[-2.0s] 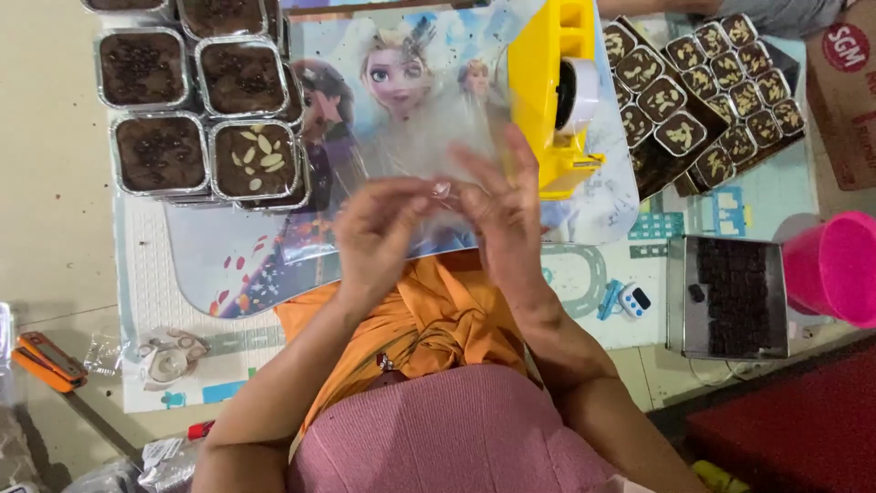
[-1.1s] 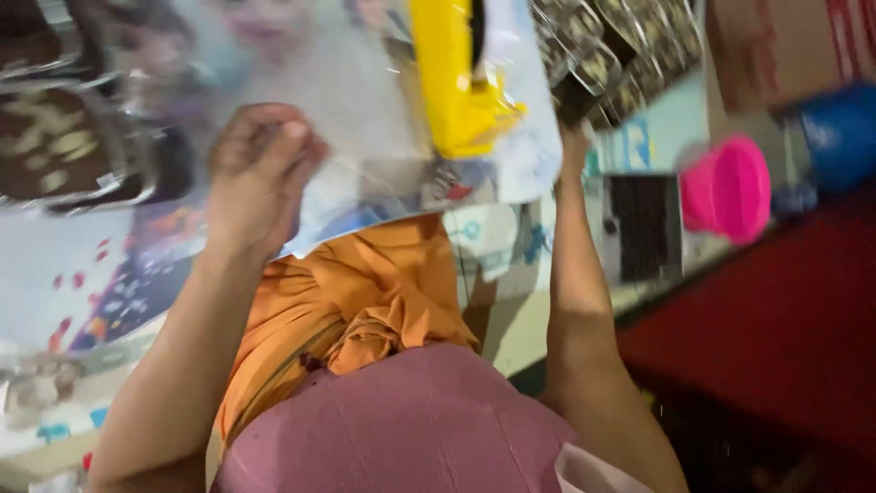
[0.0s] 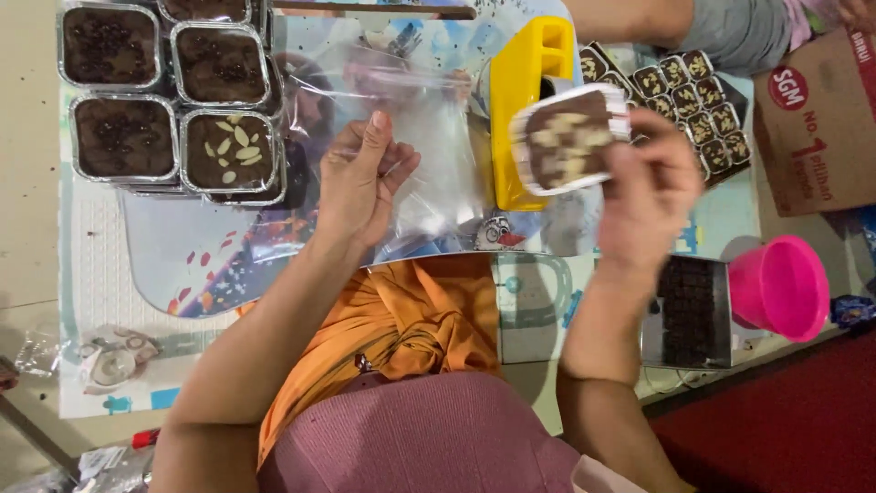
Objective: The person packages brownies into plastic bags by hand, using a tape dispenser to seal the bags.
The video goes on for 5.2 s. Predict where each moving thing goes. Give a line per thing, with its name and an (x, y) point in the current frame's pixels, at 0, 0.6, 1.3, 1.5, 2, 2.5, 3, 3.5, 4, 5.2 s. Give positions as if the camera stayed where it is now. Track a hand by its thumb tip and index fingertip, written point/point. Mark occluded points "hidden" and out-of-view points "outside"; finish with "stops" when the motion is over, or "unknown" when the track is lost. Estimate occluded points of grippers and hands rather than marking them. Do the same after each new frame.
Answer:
clear plastic bag: (370, 96) (343, 123) (389, 127) (380, 133) (403, 126) (411, 133) (398, 129) (401, 138) (401, 147) (410, 172)
almond brownie in small foil cup: (569, 140) (463, 142) (448, 180) (465, 152) (447, 183) (451, 189) (457, 177) (438, 180) (421, 172) (420, 172)
left hand: (377, 113)/(384, 139) (392, 123)/(385, 136) (423, 146)/(409, 138) (437, 164)/(422, 148) (434, 172)/(424, 146) (432, 187)/(423, 157) (435, 193)/(421, 172) (432, 191)/(419, 165) (427, 188)/(418, 168) (403, 197)/(407, 232)
right hand: (611, 144)/(633, 168) (515, 138)/(531, 163) (482, 160)/(493, 171) (506, 135)/(514, 150) (478, 163)/(489, 170) (480, 163)/(490, 172) (490, 155)/(497, 165) (475, 164)/(482, 180) (461, 194)/(470, 164) (428, 208)/(449, 176)

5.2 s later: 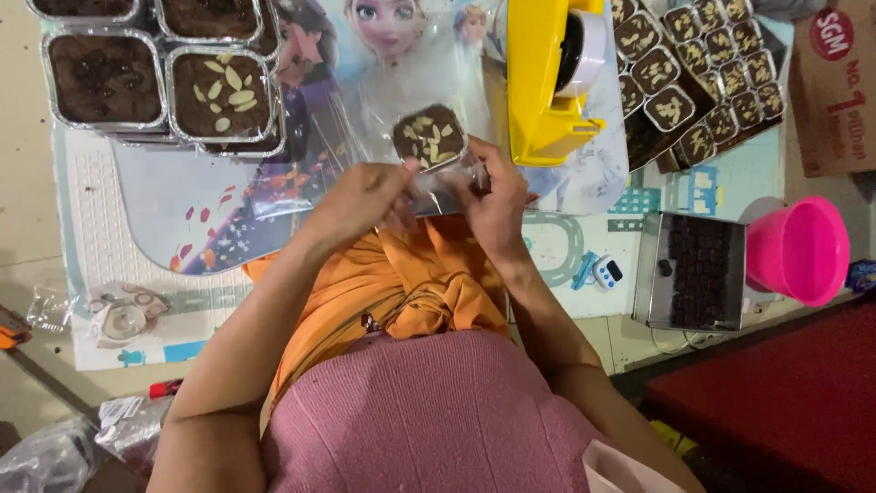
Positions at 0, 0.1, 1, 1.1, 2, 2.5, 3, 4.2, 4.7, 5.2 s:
clear plastic bag: (418, 137) (414, 138) (396, 143) (394, 143) (406, 140) (403, 125) (400, 122) (396, 124) (401, 138) (415, 135)
almond brownie in small foil cup: (428, 137) (429, 136) (406, 124) (405, 126) (426, 112) (426, 112) (426, 112) (426, 112) (417, 123) (431, 109)
left hand: (411, 165)/(416, 202) (397, 157)/(411, 187) (369, 173)/(368, 194) (362, 170)/(353, 164) (365, 181)/(356, 150) (380, 133)/(386, 148) (387, 151)/(387, 155) (394, 159)/(392, 168) (413, 188)/(408, 187) (390, 156)/(390, 165)
right hand: (438, 176)/(460, 141) (449, 172)/(472, 132) (429, 147)/(450, 132) (430, 149)/(451, 133) (448, 141)/(465, 133) (432, 150)/(452, 129) (429, 148)/(446, 133) (426, 147)/(449, 125) (433, 150)/(453, 129) (433, 179)/(444, 168)

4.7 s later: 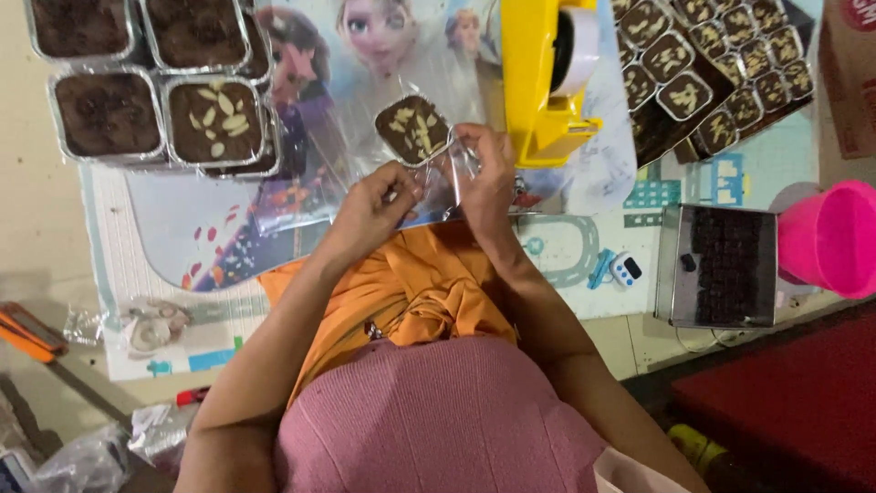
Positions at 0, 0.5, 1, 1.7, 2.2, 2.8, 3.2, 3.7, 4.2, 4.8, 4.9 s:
clear plastic bag: (404, 144) (415, 140) (393, 209) (419, 174) (421, 175) (422, 168) (423, 169) (425, 146) (425, 154) stops
almond brownie in small foil cup: (412, 129) (421, 115) (412, 216) (428, 165) (428, 170) (421, 159) (420, 158) (427, 137) (422, 145) stops
left hand: (417, 192)/(412, 192) (390, 163)/(389, 172) (361, 208)/(358, 203) (392, 175)/(383, 175) (405, 184)/(399, 178) (403, 171)/(408, 156) (401, 162)/(407, 165) (417, 175)/(426, 167) (420, 176)/(410, 178) (415, 176)/(398, 181) (420, 184)/(399, 182)
right hand: (437, 153)/(455, 131) (436, 182)/(448, 171) (442, 184)/(449, 91) (444, 179)/(452, 138) (448, 182)/(447, 150) (449, 173)/(452, 163) (442, 188)/(449, 159) (443, 169)/(452, 170) (445, 168)/(456, 182) (450, 171)/(464, 180) (456, 178)/(464, 179)

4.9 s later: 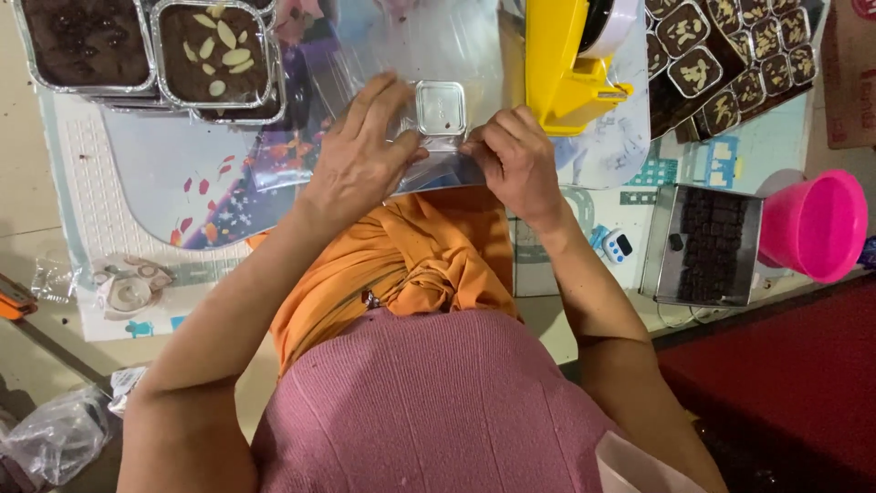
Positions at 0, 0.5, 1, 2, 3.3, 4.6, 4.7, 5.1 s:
clear plastic bag: (435, 116) (440, 110) (445, 118) (439, 92) (437, 160) (424, 145) (426, 165) (419, 112)
almond brownie in small foil cup: (439, 108) (442, 102) (447, 113) (441, 85) (449, 164) (450, 164) (444, 183) (432, 120)
left hand: (425, 146)/(403, 142) (428, 131)/(403, 129) (434, 136)/(412, 139) (422, 121)/(411, 118) (412, 144)/(396, 146) (359, 133)/(371, 58) (348, 154)/(365, 53) outside
right hand: (464, 142)/(473, 144) (478, 122)/(484, 136) (628, 49)/(594, 72) (598, 127)/(597, 134) (441, 161)/(472, 146) (463, 175)/(473, 136) (452, 189)/(460, 149) (466, 125)/(474, 94)

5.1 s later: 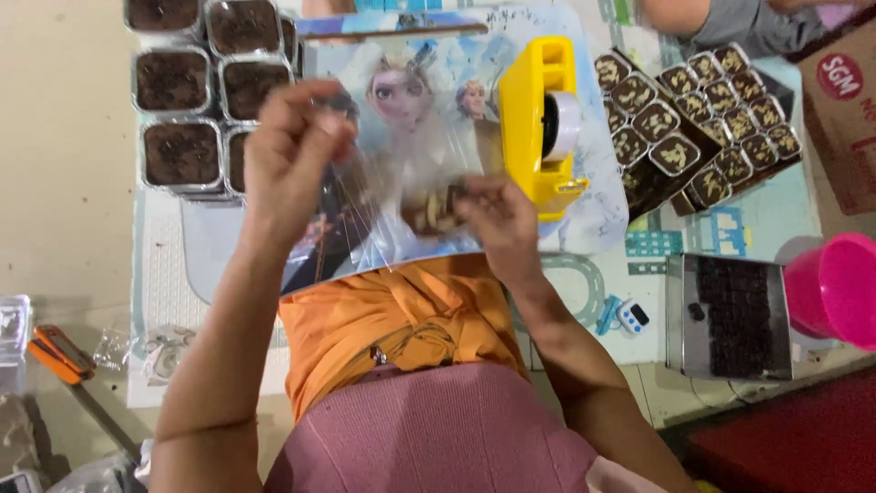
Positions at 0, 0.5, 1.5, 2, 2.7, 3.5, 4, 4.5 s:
clear plastic bag: (424, 203) (418, 159) (414, 186) (425, 191) (414, 196) (412, 206) (416, 202) (436, 189)
almond brownie in small foil cup: (435, 208) (419, 167) (415, 188) (429, 190) (414, 196) (411, 201) (416, 202) (436, 191)
left hand: (337, 129)/(331, 87) (406, 182)/(394, 151) (405, 195)/(427, 189) (410, 205)/(403, 169) (417, 211)/(397, 173) (419, 219)/(414, 220) (414, 217)/(407, 222) (431, 209)/(411, 168)
right hand: (463, 210)/(467, 187) (428, 176)/(447, 139) (415, 190)/(416, 161) (420, 199)/(419, 174) (424, 210)/(432, 188) (428, 206)/(435, 211) (424, 210)/(452, 162) (447, 212)/(509, 139)

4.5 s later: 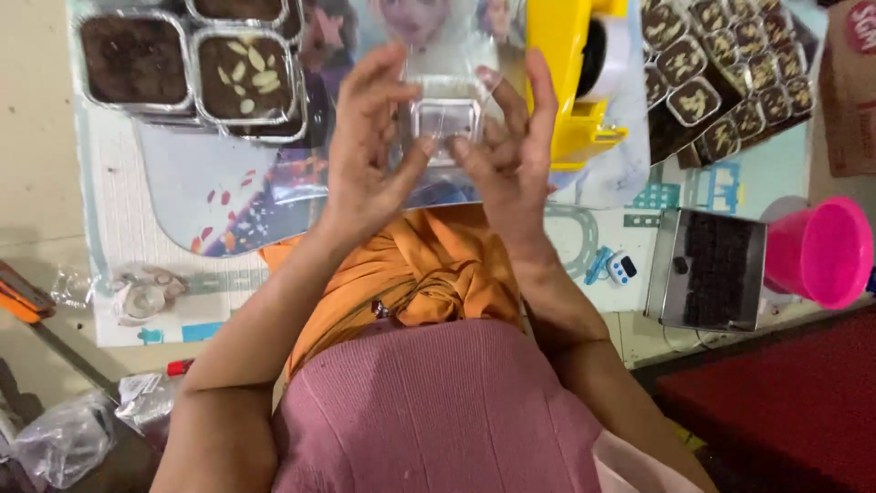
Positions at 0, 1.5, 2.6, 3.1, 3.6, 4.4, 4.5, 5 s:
clear plastic bag: (445, 120) (547, 88) (498, 118) (474, 113) (470, 119) (532, 97) (531, 100) (507, 158)
almond brownie in small foil cup: (445, 123) (547, 88) (498, 118) (475, 115) (473, 121) (532, 97) (531, 100) (509, 159)
left hand: (437, 145)/(417, 92) (521, 117)/(555, 120) (494, 169)/(477, 144) (458, 171)/(456, 118) (462, 162)/(459, 125) (484, 96)/(547, 113) (486, 104)/(545, 120) (500, 190)/(515, 130)
right hand: (455, 149)/(538, 58) (608, 85)/(604, 101) (495, 137)/(542, 148) (576, 136)/(600, 66) (607, 107)/(677, 31) (586, 148)/(589, 170) (596, 153)/(609, 170) (585, 180)/(606, 186)

